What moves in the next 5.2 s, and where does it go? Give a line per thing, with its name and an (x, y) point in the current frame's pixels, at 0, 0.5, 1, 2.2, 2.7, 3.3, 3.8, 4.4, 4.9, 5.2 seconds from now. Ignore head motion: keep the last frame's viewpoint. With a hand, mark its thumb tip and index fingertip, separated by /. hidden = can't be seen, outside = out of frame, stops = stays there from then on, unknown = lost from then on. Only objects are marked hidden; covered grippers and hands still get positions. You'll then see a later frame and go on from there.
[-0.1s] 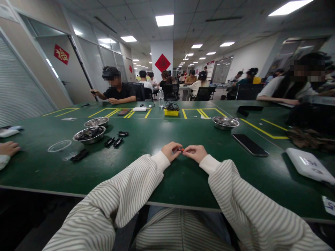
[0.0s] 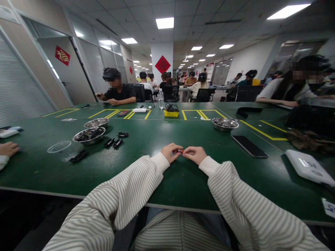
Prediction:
small orange cap: (182, 151) (182, 151) (183, 152) hidden hidden (186, 160) (186, 157) (184, 157) (185, 152) (185, 152)
small black and metal connector: (178, 151) (178, 151) (178, 152) hidden (151, 135) (151, 135) (159, 141) (178, 157) (180, 153) (180, 153)
left hand: (180, 154)/(183, 149) (181, 153)/(184, 150) (181, 154)/(184, 150) (157, 135)/(157, 134) (185, 157)/(185, 156) (166, 141)/(168, 136) (160, 143)/(162, 141) (182, 160)/(180, 157) (182, 155)/(181, 153) (182, 155)/(182, 153)

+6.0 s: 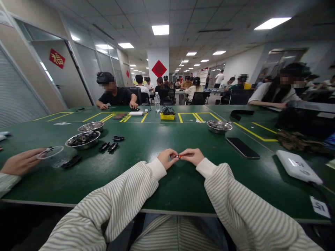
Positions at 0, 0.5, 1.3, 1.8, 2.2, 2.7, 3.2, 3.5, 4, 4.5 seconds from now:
small black and metal connector: (175, 156) (176, 157) hidden hidden (144, 141) (144, 141) (152, 143) (173, 152) stops
left hand: (178, 159)/(178, 157) (178, 161)/(180, 155) (148, 140)/(149, 138) (151, 140)/(153, 139) (174, 155)/(178, 154) (169, 149)/(170, 147) (153, 144)/(154, 142) (174, 155)/(176, 151) (176, 155)/(177, 151) (176, 156)/(178, 152)

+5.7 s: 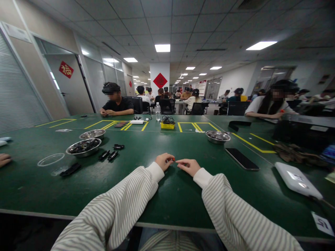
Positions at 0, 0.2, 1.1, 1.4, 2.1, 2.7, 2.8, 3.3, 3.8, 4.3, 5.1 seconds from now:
small orange cap: (172, 160) (155, 149) hidden hidden (178, 170) (180, 164) (180, 164) (179, 164) (178, 164) (179, 165) hidden
small black and metal connector: (170, 160) (153, 149) (148, 150) (148, 150) (161, 156) (175, 163) (175, 163) (175, 163) (175, 163) (176, 164) (148, 149)
left hand: (172, 161)/(174, 159) (155, 150)/(156, 150) (162, 156)/(164, 156) (180, 175)/(181, 173) (151, 152)/(154, 152) (178, 167)/(178, 162) (177, 167)/(178, 161) (177, 167)/(179, 163) (177, 166)/(179, 163) (179, 167)/(180, 165) (150, 150)/(150, 147)
right hand: (179, 166)/(176, 162) (180, 167)/(176, 165) (181, 163)/(179, 163) (182, 161)/(180, 161) (179, 172)/(177, 170) (180, 168)/(179, 164) (180, 168)/(179, 164) (180, 166)/(180, 164) (180, 166)/(180, 163) (180, 166)/(180, 166) (180, 168)/(176, 166)

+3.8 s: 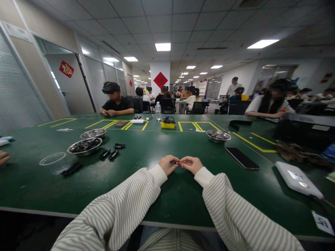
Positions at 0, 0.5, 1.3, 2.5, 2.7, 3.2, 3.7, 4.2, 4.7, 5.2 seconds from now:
small black and metal connector: (175, 162) (176, 164) (148, 148) (147, 148) (151, 151) (174, 164) (174, 165) (175, 165) (176, 164) hidden
left hand: (177, 166)/(179, 162) (179, 167)/(181, 164) (150, 150)/(151, 147) (150, 150)/(150, 149) (153, 152)/(152, 153) (177, 167)/(176, 165) (178, 168)/(177, 166) (178, 168)/(178, 166) (178, 168)/(181, 165) (150, 149)/(151, 148)
right hand: (181, 165)/(180, 163) (180, 165)/(181, 165) (180, 168)/(176, 165) (179, 171)/(179, 169) (180, 173)/(179, 170) (181, 168)/(180, 167) (180, 166)/(179, 165) stops

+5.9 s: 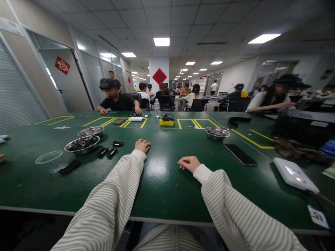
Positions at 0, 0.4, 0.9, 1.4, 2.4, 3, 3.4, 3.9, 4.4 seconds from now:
small orange cap: hidden (179, 167) (179, 167) (179, 165) (179, 161) (178, 161) (177, 159) hidden hidden
small black and metal connector: hidden (143, 144) (156, 152) (174, 161) (174, 160) (175, 161) (174, 159) hidden hidden
left hand: (149, 147)/(150, 144) (180, 169)/(181, 167) (148, 146)/(147, 141) (176, 164)/(178, 160) (178, 162)/(179, 160) (179, 163)/(181, 160) (177, 161)/(179, 158) (148, 146)/(150, 145) (149, 145)/(150, 145)
right hand: (179, 162)/(178, 165) (182, 158)/(180, 160) (179, 170)/(178, 165) (179, 166)/(179, 165) (180, 162)/(179, 160) stops

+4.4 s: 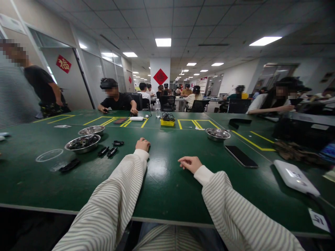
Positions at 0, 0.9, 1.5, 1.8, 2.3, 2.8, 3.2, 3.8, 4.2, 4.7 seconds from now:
small orange cap: hidden (180, 168) (179, 167) (179, 168) (179, 162) (179, 162) (179, 161) hidden hidden hidden
small black and metal connector: hidden (145, 146) (144, 146) (149, 147) (174, 162) (174, 162) (175, 161) (146, 146) (144, 145) (143, 143)
left hand: (149, 145)/(150, 145) (180, 169)/(181, 168) (144, 147)/(144, 143) (150, 150)/(150, 146) (177, 165)/(179, 162) (178, 165)/(179, 161) (179, 164)/(182, 161) (146, 146)/(148, 143) (147, 145)/(148, 143) (164, 155)/(166, 155)
right hand: (181, 162)/(178, 162) (184, 159)/(180, 156) (180, 169)/(179, 165) (180, 169)/(179, 167) (180, 165)/(180, 163) stops

